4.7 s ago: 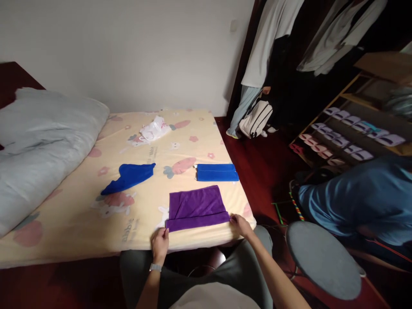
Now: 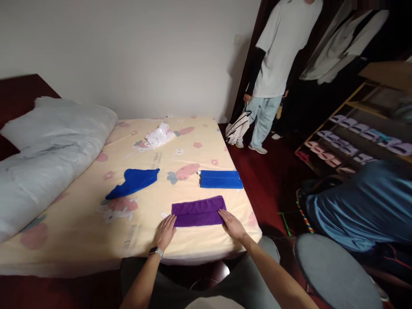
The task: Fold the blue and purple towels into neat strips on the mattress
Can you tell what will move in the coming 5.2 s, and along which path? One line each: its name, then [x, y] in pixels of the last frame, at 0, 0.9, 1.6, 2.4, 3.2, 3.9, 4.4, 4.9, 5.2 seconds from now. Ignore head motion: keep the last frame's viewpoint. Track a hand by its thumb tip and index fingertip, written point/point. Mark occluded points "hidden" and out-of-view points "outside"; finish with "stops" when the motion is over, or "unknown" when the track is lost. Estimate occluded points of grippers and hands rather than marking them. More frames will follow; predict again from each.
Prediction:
purple towel: [198, 213] [202, 214] [199, 212] [201, 215] [202, 215] [206, 209] [200, 211] stops
left hand: [173, 227]/[177, 217] [181, 221]/[186, 211] [172, 216]/[179, 209] [176, 217]/[171, 212] [184, 230]/[187, 218] [189, 222]/[190, 217] [196, 221]/[197, 216] [198, 225]/[192, 213] [200, 224]/[195, 213]
right hand: [224, 223]/[217, 212] [228, 212]/[227, 209] [223, 214]/[217, 208] [227, 210]/[227, 211] [228, 208]/[228, 213] [225, 195]/[223, 191] [203, 208]/[201, 197] [200, 208]/[198, 195] [199, 215]/[197, 198]

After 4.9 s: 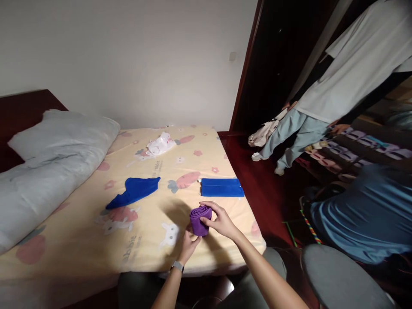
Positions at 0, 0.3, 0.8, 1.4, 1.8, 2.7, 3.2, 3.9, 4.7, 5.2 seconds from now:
purple towel: [200, 220] [201, 222] [206, 226] [223, 202] stops
blue towel: [136, 191] [136, 191] [136, 191] [136, 191] [136, 191] [136, 191] [136, 190] [197, 224] [208, 258] [209, 253]
left hand: [200, 236]/[194, 224] [202, 235]/[197, 223] [204, 236]/[203, 230] [200, 206]/[198, 202] [203, 200]/[201, 198] [143, 205]/[141, 201] [162, 190]/[162, 188] [192, 235]/[192, 237] [187, 247]/[195, 246] [180, 245]/[186, 255]
right hand: [202, 218]/[200, 205] [201, 225]/[199, 207] [206, 231]/[200, 222] [247, 197]/[248, 198] [247, 197]/[248, 203] [257, 233]/[257, 234] [250, 232]/[250, 233] [192, 238]/[191, 229] [228, 258]/[226, 256] [245, 237]/[238, 238]

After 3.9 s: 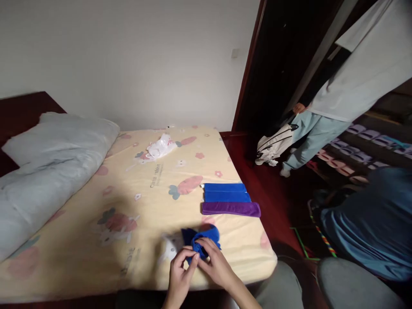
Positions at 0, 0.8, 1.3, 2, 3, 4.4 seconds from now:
blue towel: [202, 239] [216, 290] [218, 286] [216, 292] outside [199, 249]
left hand: [195, 255]/[195, 256] [191, 274]/[200, 273] [183, 276]/[190, 288] [136, 266]/[142, 264] [74, 293]/[90, 277] [156, 265]/[152, 253]
right hand: [196, 258]/[194, 246] [240, 288]/[237, 288] [259, 262]/[251, 262] outside [323, 291]/[326, 290] [263, 235]/[266, 237]

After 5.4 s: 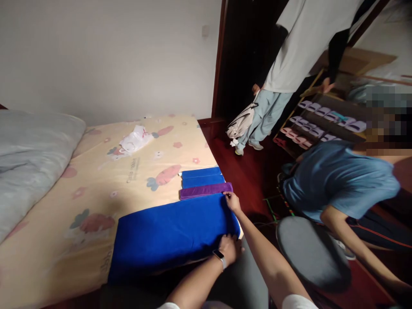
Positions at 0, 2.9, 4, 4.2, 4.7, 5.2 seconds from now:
blue towel: [175, 235] [156, 267] [167, 262] [174, 241] [168, 234] [160, 219]
right hand: [227, 196]/[223, 194] [202, 225]/[200, 224] [204, 217]/[202, 215] [196, 200]/[195, 200] [194, 201]/[193, 199] [175, 182]/[174, 183]

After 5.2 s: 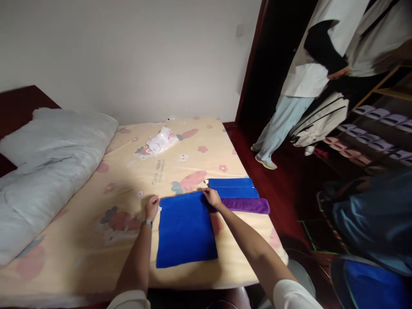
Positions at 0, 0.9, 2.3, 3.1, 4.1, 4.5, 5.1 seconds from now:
blue towel: [185, 228] [185, 228] [186, 237] [186, 239] [186, 238] [186, 238] [185, 235]
left hand: [162, 196]/[160, 196] [159, 268]/[164, 259] [157, 270]/[158, 266] [159, 268]/[158, 263] [162, 281]/[166, 266] [159, 273]/[162, 263] [156, 261]/[156, 257]
right hand: [203, 189]/[201, 190] [215, 255]/[210, 253] [216, 262]/[216, 261] [218, 254]/[216, 253] [220, 267]/[210, 255] [219, 260]/[211, 253] [217, 242]/[213, 242]

